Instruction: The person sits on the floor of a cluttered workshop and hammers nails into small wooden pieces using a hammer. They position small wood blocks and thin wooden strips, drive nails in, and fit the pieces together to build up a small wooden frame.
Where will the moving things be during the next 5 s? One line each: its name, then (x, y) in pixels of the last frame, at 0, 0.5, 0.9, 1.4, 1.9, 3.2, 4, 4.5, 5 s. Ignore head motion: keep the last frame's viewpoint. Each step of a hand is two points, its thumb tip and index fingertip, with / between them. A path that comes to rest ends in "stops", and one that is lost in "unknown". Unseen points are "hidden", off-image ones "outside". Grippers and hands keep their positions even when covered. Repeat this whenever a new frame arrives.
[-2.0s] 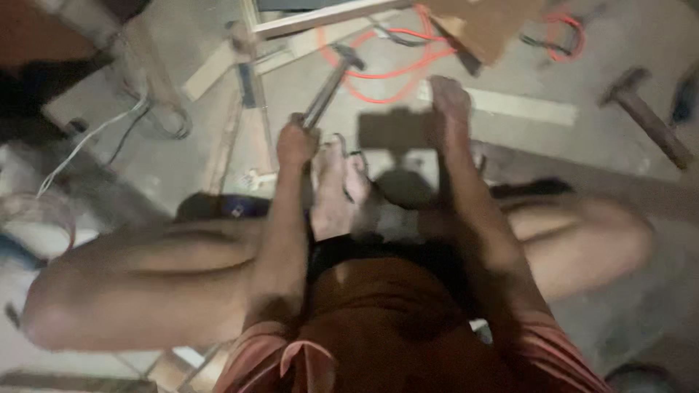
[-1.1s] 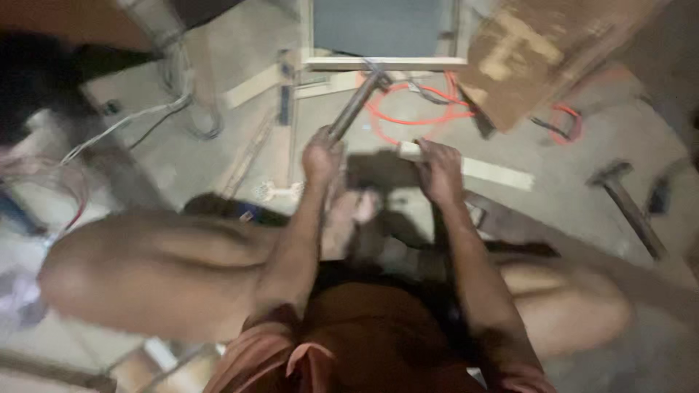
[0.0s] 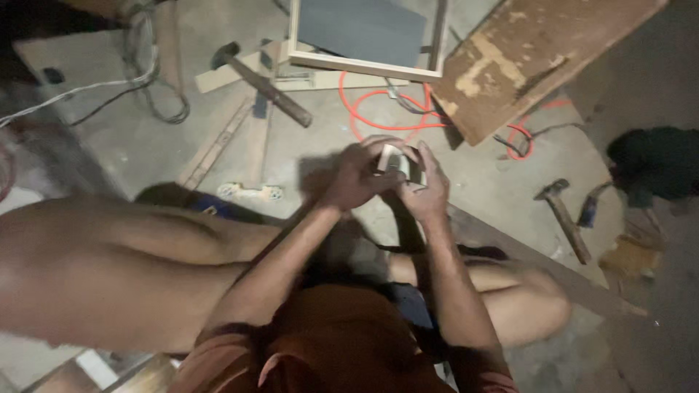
pale plywood strip with nails: (395, 166) (338, 155) (335, 141) (333, 149) (332, 155) (317, 169) (385, 206) (400, 196) (493, 222)
three-sided wooden frame: (366, 67) (366, 67) (356, 56) (324, 108) (330, 122) (383, 169) (405, 181) (425, 186) (467, 204)
left hand: (401, 179)/(402, 148) (365, 178)/(349, 142) (362, 165)/(347, 129) (358, 166)/(339, 130) (351, 177)/(336, 139) (293, 172)/(259, 139) (295, 217)/(262, 149) (287, 180)/(270, 130) (385, 166)/(384, 133)
right hand: (400, 176)/(426, 142) (412, 104)/(424, 74) (389, 73)/(392, 42) (362, 132)/(361, 121) (409, 115)/(427, 100) (461, 169)/(479, 156) (498, 199)/(518, 186) (515, 198)/(545, 184) (538, 211)/(579, 183)

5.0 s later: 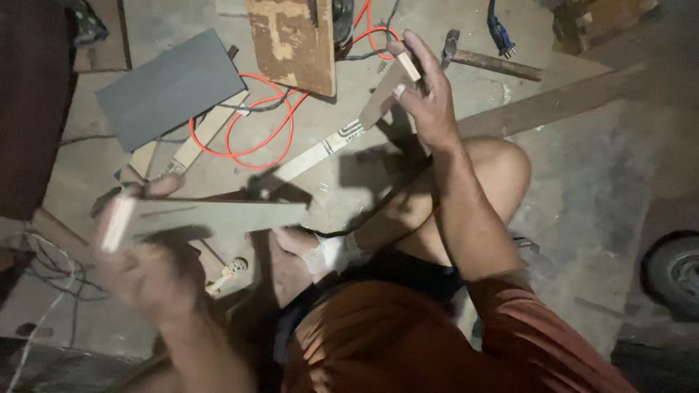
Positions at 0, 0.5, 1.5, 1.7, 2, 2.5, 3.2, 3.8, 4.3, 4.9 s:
pale plywood strip with nails: (213, 216) (345, 177) (359, 135) (342, 119) (324, 125) (314, 136) (325, 115) (315, 121) (313, 121) (293, 149)
three-sided wooden frame: (315, 156) (342, 148) (361, 152) (359, 146) (343, 149) (337, 149) (320, 144) (324, 143) (323, 143) (311, 164)
left hand: (139, 233)/(138, 197) (356, 118)/(351, 105) (353, 180)/(334, 127) (334, 159)/(316, 110) (329, 158)/(314, 109) (327, 158)/(314, 109) (327, 141)/(316, 96) (296, 142)/(302, 102) (301, 140)/(307, 100) (299, 173)/(291, 120)
right hand: (399, 93)/(409, 36) (419, 141)/(435, 56) (428, 100)/(438, 37) (424, 94)/(425, 28) (411, 95)/(415, 40) (409, 90)/(414, 36) (424, 67)/(428, 26) (426, 69)/(429, 24) (426, 72)/(428, 30) (418, 87)/(422, 41)

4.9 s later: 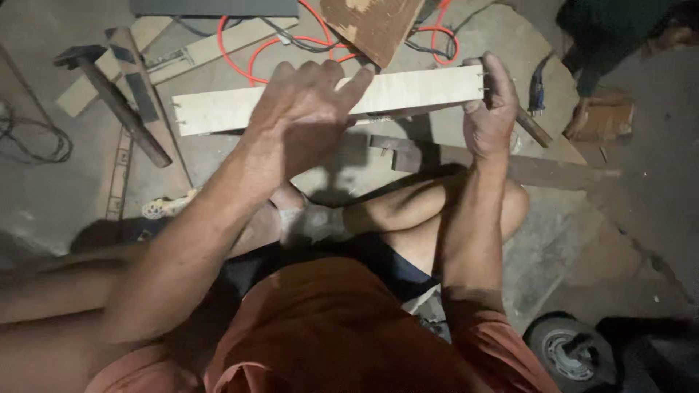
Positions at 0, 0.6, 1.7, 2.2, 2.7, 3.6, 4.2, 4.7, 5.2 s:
pale plywood strip with nails: (333, 99) (373, 87) (343, 88) (353, 83) (349, 82) (211, 19) (251, 4) (312, 50) (320, 85)
three-sided wooden frame: (333, 123) (330, 117) (316, 119) (313, 119) (300, 124) (265, 109) (268, 94) (234, 119) (285, 115)
left hand: (337, 124)/(357, 68) (283, 136)/(261, 82) (202, 124)/(176, 84) (224, 126)/(194, 75) (224, 127)/(190, 77) (227, 125)/(208, 97) (226, 128)/(208, 94) (137, 82)/(117, 10) (213, 126)/(177, 91)
right hand: (470, 100)/(490, 61) (482, 90)/(500, 56) (474, 93)/(493, 58) (486, 88)/(503, 50) (493, 88)/(513, 36) (291, 69)/(296, 33) (274, 59)/(271, 34) (378, 129)/(352, 43) (394, 103)/(352, 54)

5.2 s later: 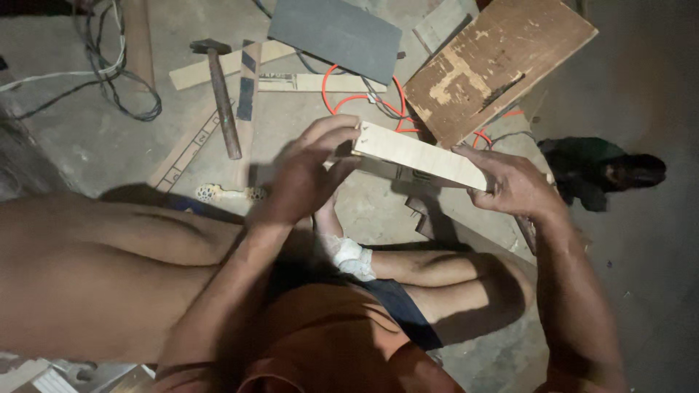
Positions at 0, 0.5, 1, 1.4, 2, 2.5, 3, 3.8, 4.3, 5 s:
three-sided wooden frame: (402, 174) (396, 172) (379, 170) (369, 171) (363, 167) stops
left hand: (358, 163)/(356, 132) (360, 162)/(361, 126) (366, 160)/(365, 128) (369, 159)/(368, 121) (368, 140)/(377, 119) (370, 143)/(375, 130) (370, 143)/(376, 129) (374, 139)/(368, 130) (371, 136)/(363, 127) (373, 145)/(377, 128)
right hand: (476, 193)/(458, 148) (474, 188)/(456, 144) (394, 173)/(391, 119) (377, 166)/(380, 116) (381, 164)/(384, 118) (375, 172)/(386, 124) (366, 172)/(373, 119) (365, 172)/(367, 115) (368, 167)/(382, 94) (370, 165)/(386, 92)

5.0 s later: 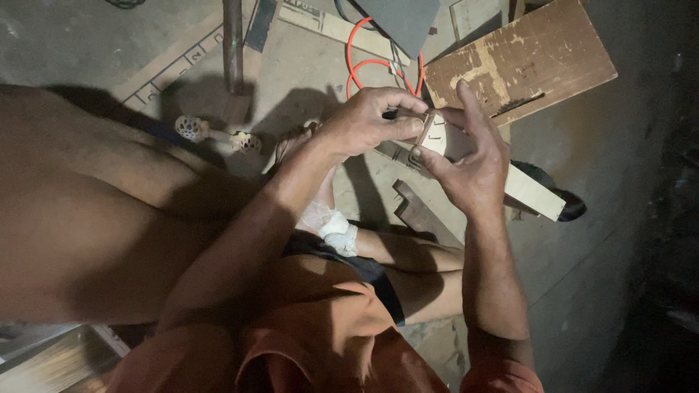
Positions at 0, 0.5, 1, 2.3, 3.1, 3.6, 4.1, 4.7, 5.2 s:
three-sided wooden frame: (398, 153) (397, 154) (396, 154) (417, 165) (406, 156) (404, 155) (402, 153) (397, 156) (395, 156)
left hand: (419, 131)/(423, 113) (418, 131)/(421, 116) (417, 130)/(419, 112) (405, 133)/(404, 121) (407, 132)/(407, 116) (412, 132)/(411, 119) (414, 132)/(413, 120) (398, 147)/(414, 107) (407, 150)/(415, 107)
right hand: (414, 153)/(464, 83) (414, 159)/(456, 88) (412, 158)/(456, 86) (402, 157)/(433, 91) (409, 151)/(447, 83) (411, 152)/(454, 81) (413, 152)/(452, 82) stops

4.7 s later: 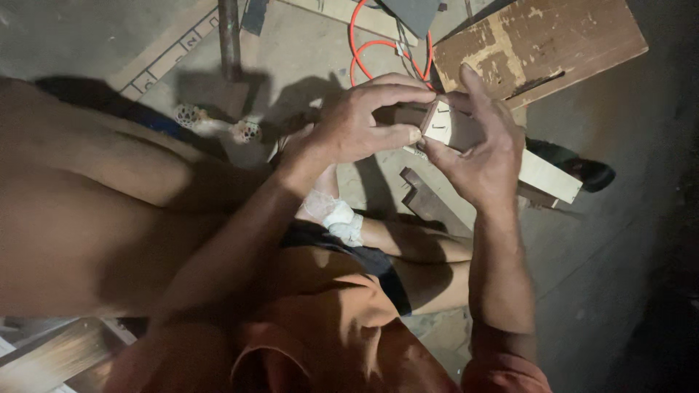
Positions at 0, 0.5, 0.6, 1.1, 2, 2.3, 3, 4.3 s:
hammer with long dark handle: (229, 31) (229, 31) (229, 31) (229, 31) (229, 31) (229, 31) (328, 14) (381, 152)
pale plywood strip with nails: (503, 156) (502, 156) (502, 156) (501, 156) (504, 159) (509, 161) (531, 177) (520, 178)
three-sided wooden frame: (411, 147) (409, 148) (408, 147) (408, 148) (412, 149) (400, 138) (469, 175) (475, 177)
left hand: (412, 138)/(429, 95) (422, 141)/(431, 96) (423, 139)/(430, 99) (417, 133)/(429, 105) (410, 130)/(425, 104) (350, 48)/(341, 21) (323, 88)/(324, 61) (355, 241)/(345, 172)
right hand: (428, 140)/(467, 68) (430, 138)/(468, 71) (431, 137)/(467, 71) (431, 139)/(463, 73) (429, 143)/(461, 77) (422, 142)/(450, 74) (422, 145)/(461, 80) (409, 147)/(469, 74)

